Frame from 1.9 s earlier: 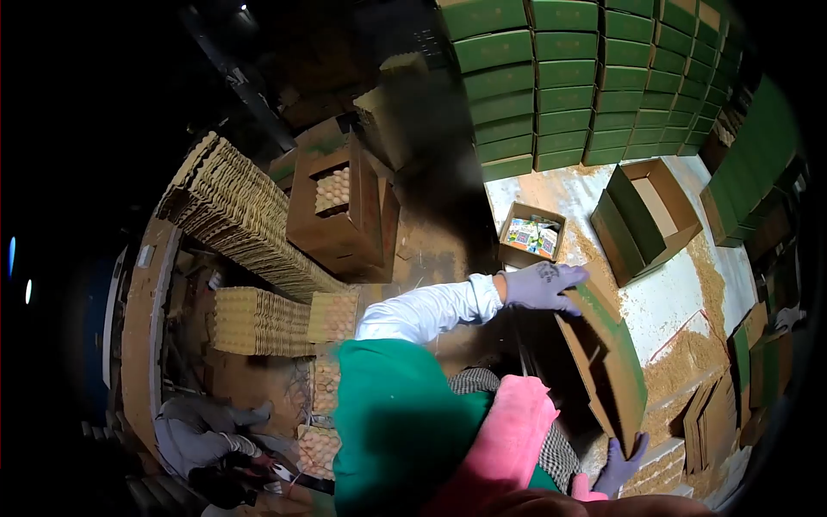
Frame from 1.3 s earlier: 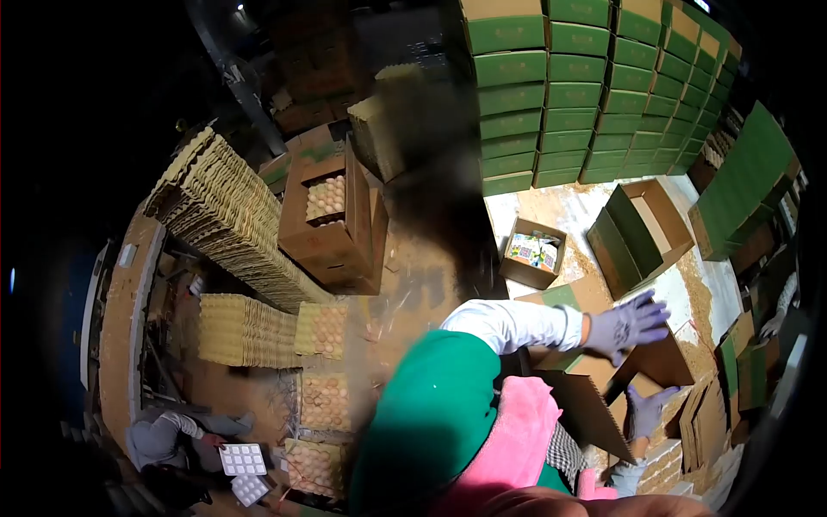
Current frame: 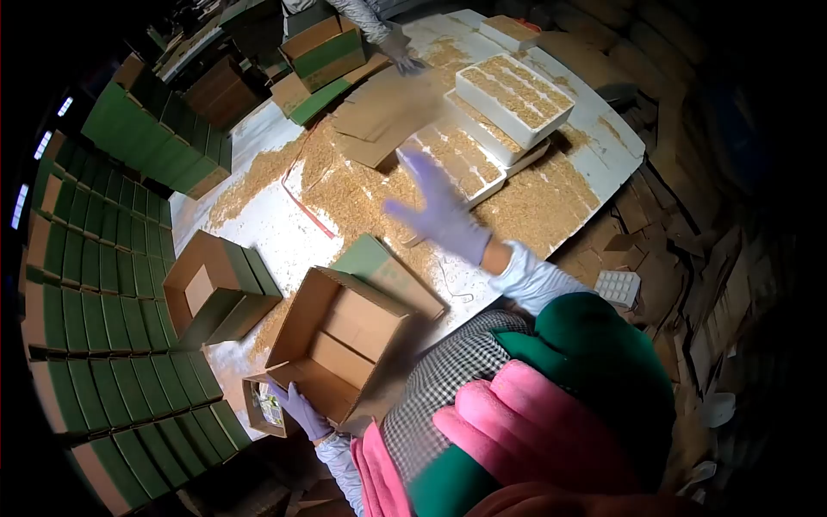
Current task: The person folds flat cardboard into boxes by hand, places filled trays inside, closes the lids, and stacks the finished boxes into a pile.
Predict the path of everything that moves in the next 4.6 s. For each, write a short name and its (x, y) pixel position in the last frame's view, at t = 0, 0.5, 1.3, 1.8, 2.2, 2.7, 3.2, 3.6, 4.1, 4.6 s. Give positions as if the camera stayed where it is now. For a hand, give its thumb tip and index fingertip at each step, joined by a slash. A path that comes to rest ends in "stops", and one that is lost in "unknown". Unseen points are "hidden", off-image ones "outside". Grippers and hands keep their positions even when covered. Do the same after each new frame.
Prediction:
green and brown cardboard box: (336, 343) (337, 321) (307, 342) (312, 316) (313, 308) (313, 321) (311, 331) (310, 331) (317, 320) (325, 323)
white foam tray filled with husks: (514, 96) (512, 115) (335, 315) (341, 311) (341, 311) (341, 311) (341, 311) (341, 311) hidden hidden
colorful printed card: hidden hidden hidden (271, 405) (306, 320) (320, 336) (318, 346) (318, 346) hidden hidden
brown cardboard sheet: hidden hidden hidden (306, 132) (347, 114) (327, 135) (347, 181) (331, 138) (303, 326) (312, 328)
left hand: (292, 383)/(269, 371) (285, 347)/(263, 333) (269, 360)/(259, 352) (278, 413)/(276, 417) (303, 334)/(293, 331) (308, 339)/(299, 330) (301, 346)/(295, 337) (278, 351)/(261, 338) (313, 347)/(297, 328) (311, 342)/(288, 334)
right hand: (404, 222)/(416, 183) (544, 126)/(541, 120) (332, 295)/(325, 254) (307, 250)/(315, 232) (366, 159)/(364, 150) (362, 162)/(369, 148) (332, 147)/(358, 123) (387, 139)/(393, 115) (349, 292)/(347, 269) (346, 292)/(343, 258)

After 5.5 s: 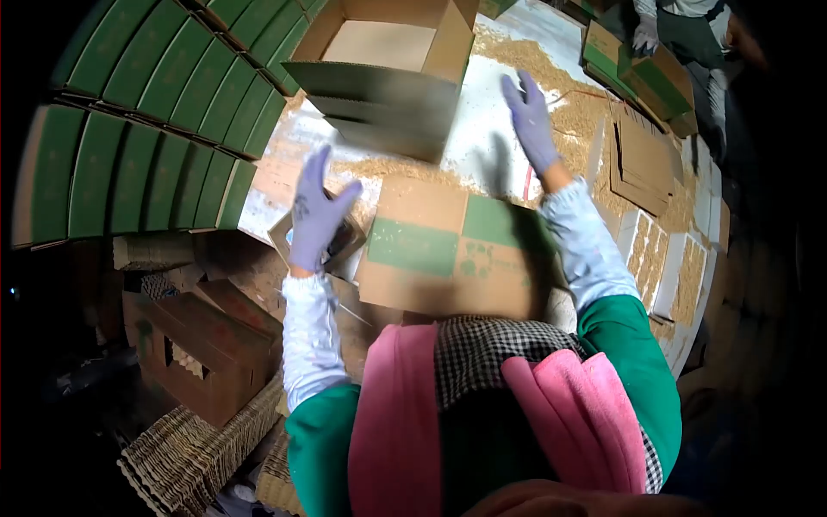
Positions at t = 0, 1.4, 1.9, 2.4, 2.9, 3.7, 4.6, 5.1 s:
green and brown cardboard box: (455, 252) (509, 308) (472, 284) (501, 299) (467, 266) (471, 316) (518, 272) (537, 305)
white foam tray filled with husks: (628, 348) (628, 348) (628, 348) (628, 348) (621, 341) (542, 289) (516, 283) (516, 283)
colorful printed card: hidden hidden hidden hidden hidden hidden (318, 233) (539, 293)
brown cardboard sheet: (597, 247) (597, 247) (597, 247) (597, 247) (597, 247) (597, 247) (597, 247) (591, 224)
left hand: (360, 196)/(329, 154) (485, 271)/(496, 244) (460, 306)/(447, 247) (434, 272)/(430, 233) (442, 237)/(441, 201) (489, 220)/(488, 193) (323, 243)/(305, 241) (527, 323)/(518, 306)
right hand: (496, 93)/(519, 81) (583, 250)/(599, 219) (560, 276)/(550, 260) (490, 364)/(496, 322) (616, 366)/(614, 373) (612, 324)/(624, 287) (593, 289)/(585, 298) (605, 307)/(605, 299)

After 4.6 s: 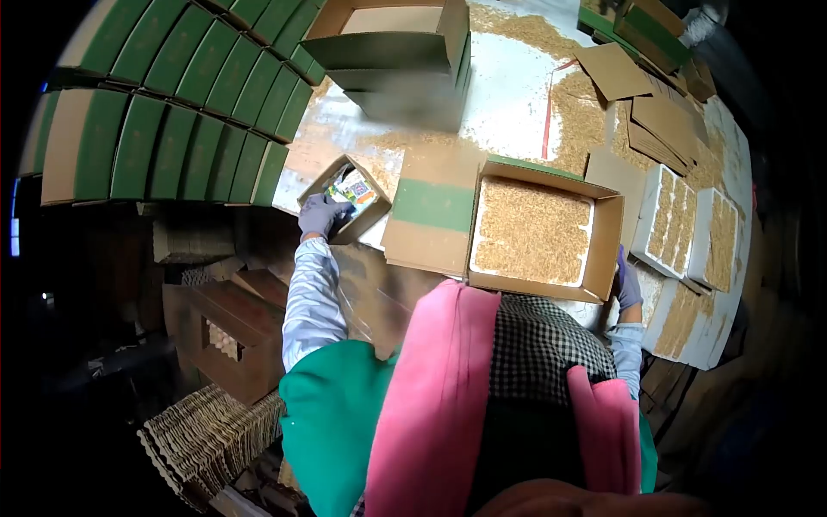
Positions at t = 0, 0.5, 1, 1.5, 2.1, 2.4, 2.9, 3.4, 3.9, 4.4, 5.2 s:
green and brown cardboard box: (543, 233) (549, 240) (553, 237) (527, 222) outside outside stops
green and brown cardboard box: (433, 209) (433, 209) (433, 209) (433, 209) (433, 209) (433, 209) (504, 202) (562, 226) (574, 236) (559, 188) (501, 211)
colorful printed card: (344, 198) (550, 227) hidden hidden hidden hidden hidden hidden hidden hidden hidden
brown cardboard sheet: (616, 177) (588, 150) (557, 236) (527, 226) outside outside stops
left hand: (348, 206)/(331, 206) (540, 258)/(530, 243) (518, 257)/(525, 240) (502, 226)/(479, 189) (345, 57)/(329, 41) (379, 134)/(348, 97) (428, 257)/(418, 209) (525, 238)/(535, 184) (522, 227)/(536, 203) (448, 185)/(445, 153) (436, 182)/(422, 145)
right hand: (621, 248)/(615, 261) (624, 245)/(622, 234) (608, 262)/(606, 240) (569, 238)/(592, 210) outside (489, 29)/(513, 20) (557, 279)/(596, 248) (581, 154)/(628, 138) (630, 263)/(656, 232) (601, 227)/(589, 211) (712, 286)/(707, 286)

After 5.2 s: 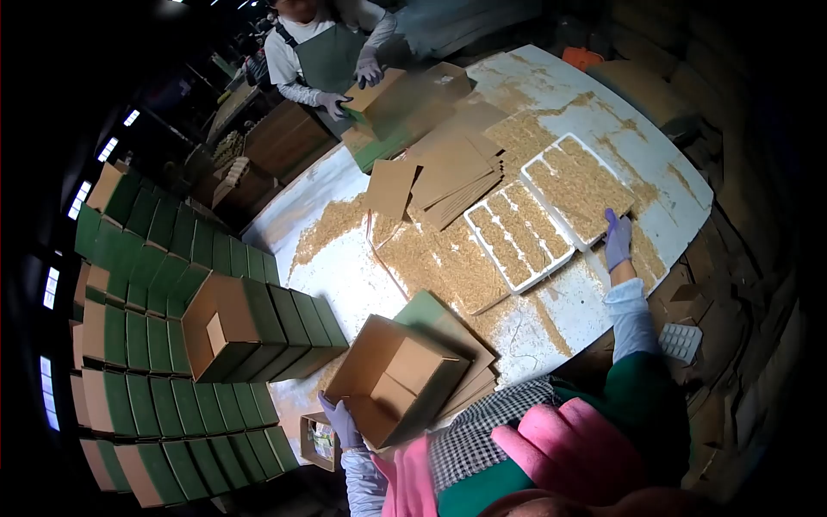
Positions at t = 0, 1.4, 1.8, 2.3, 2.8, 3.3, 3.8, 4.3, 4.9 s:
green and brown cardboard box: (394, 381) (398, 370) (404, 367) (404, 367) (404, 367) (404, 367) (403, 364) (399, 369) (224, 262)
white foam tray filled with husks: (578, 187) (408, 367) (412, 365) (412, 365) (412, 365) (412, 365) hidden hidden hidden
colorful printed card: hidden hidden hidden (325, 442) (325, 440) (376, 401) hidden hidden hidden
brown cardboard sheet: (452, 158) (452, 158) (452, 163) (423, 181) (396, 280) (374, 338) (402, 363) (405, 369) (258, 226)
left hand: (341, 402)/(320, 387) (337, 383)/(324, 367) (319, 401)/(314, 395) (329, 439)/(324, 443) (334, 443)/(320, 443) (370, 415)/(365, 409) (397, 405)/(388, 401) (388, 387)/(368, 378) (209, 370)/(203, 366)
right hand: (606, 205)/(608, 207) (406, 338)/(414, 321) (415, 199)/(435, 174) (425, 208)/(433, 203) (403, 348)/(376, 333) (379, 396)/(359, 374) (414, 377)/(402, 353) (430, 355)/(414, 323) (258, 251)/(257, 239)

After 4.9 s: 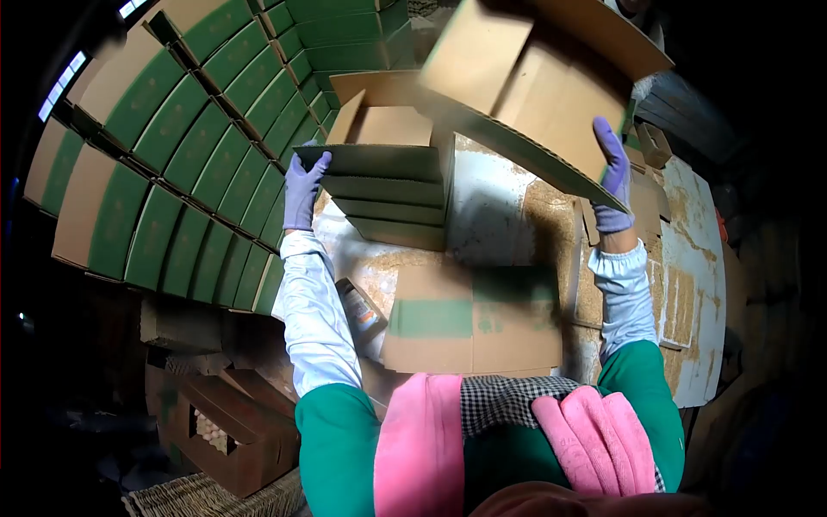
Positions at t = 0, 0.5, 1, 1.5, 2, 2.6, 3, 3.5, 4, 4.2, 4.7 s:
green and brown cardboard box: (536, 93) (374, 95) stops
green and brown cardboard box: (472, 321) (472, 321) (512, 315) (522, 316) (526, 332) (501, 321) (495, 319) (483, 321) (513, 315) stops
white foam tray filled with husks: (640, 297) (640, 297) (640, 297) (640, 297) (640, 297) (640, 297) (642, 306) (577, 317) (512, 318) (506, 320) (499, 319)
colorful printed card: hidden hidden hidden hidden hidden hidden hidden hidden hidden (341, 316) (365, 320)
left hand: (327, 152)/(313, 142) (411, 311)/(383, 268) (412, 343)/(405, 317) (519, 323)/(528, 274) (521, 332)/(525, 302) (448, 316)/(430, 285) (451, 305)/(444, 271) (474, 287)/(463, 263) (419, 303)/(417, 288) (351, 320)/(334, 317) (364, 303)/(354, 301)
right hand: (592, 132)/(583, 119) (524, 191)/(535, 171) (571, 353)/(593, 322) (549, 306)/(590, 258) (569, 312)/(584, 288) (520, 351)/(525, 315) (649, 335)/(652, 342) (628, 319)/(632, 297) (546, 313)/(564, 278) (544, 312)/(553, 281) (569, 243)/(585, 220)

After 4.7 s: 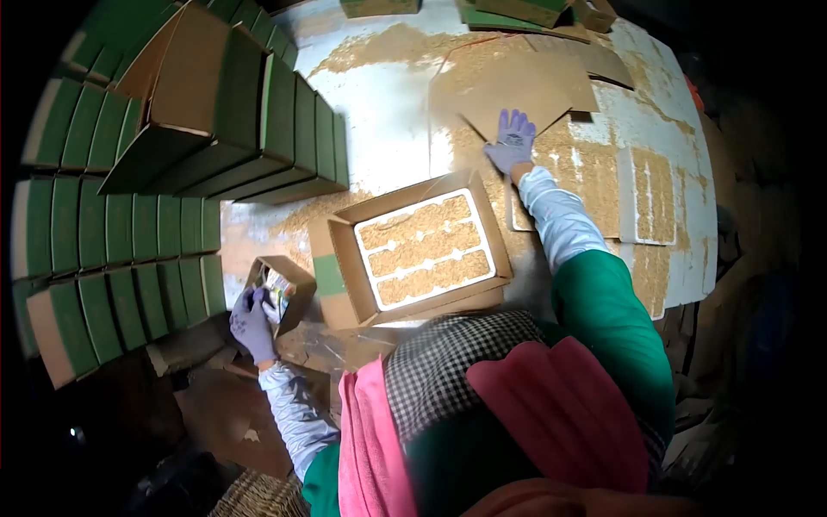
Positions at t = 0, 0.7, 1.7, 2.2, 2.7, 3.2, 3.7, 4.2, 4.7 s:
green and brown cardboard box: (222, 149) (222, 149) (222, 149) (199, 113) (196, 123) stops
green and brown cardboard box: (420, 248) (416, 253) (427, 125) (121, 87) (125, 80) stops
green and brown cardboard box: (329, 274) (329, 274) (329, 274) (329, 274) (399, 257) (408, 245) (372, 280) (409, 263) (400, 267)
brown cardboard sheet: (514, 97) (415, 248) (442, 113) hidden hidden hidden hidden hidden hidden
left hand: (261, 291)/(256, 290) (393, 299)/(383, 266) (217, 213)/(179, 203) (125, 164)/(117, 164) (370, 333)/(340, 295) (365, 334)/(337, 296) (282, 299)/(266, 271) (371, 262)/(351, 221) (371, 292)/(350, 250)
right hand: (489, 140)/(503, 108) (475, 272)/(471, 230) (507, 174)/(497, 142) (154, 46)/(181, 29) (463, 310)/(482, 257) (484, 302)/(505, 246) (458, 280)/(458, 217) (437, 223)/(467, 170) (458, 246)/(456, 226)

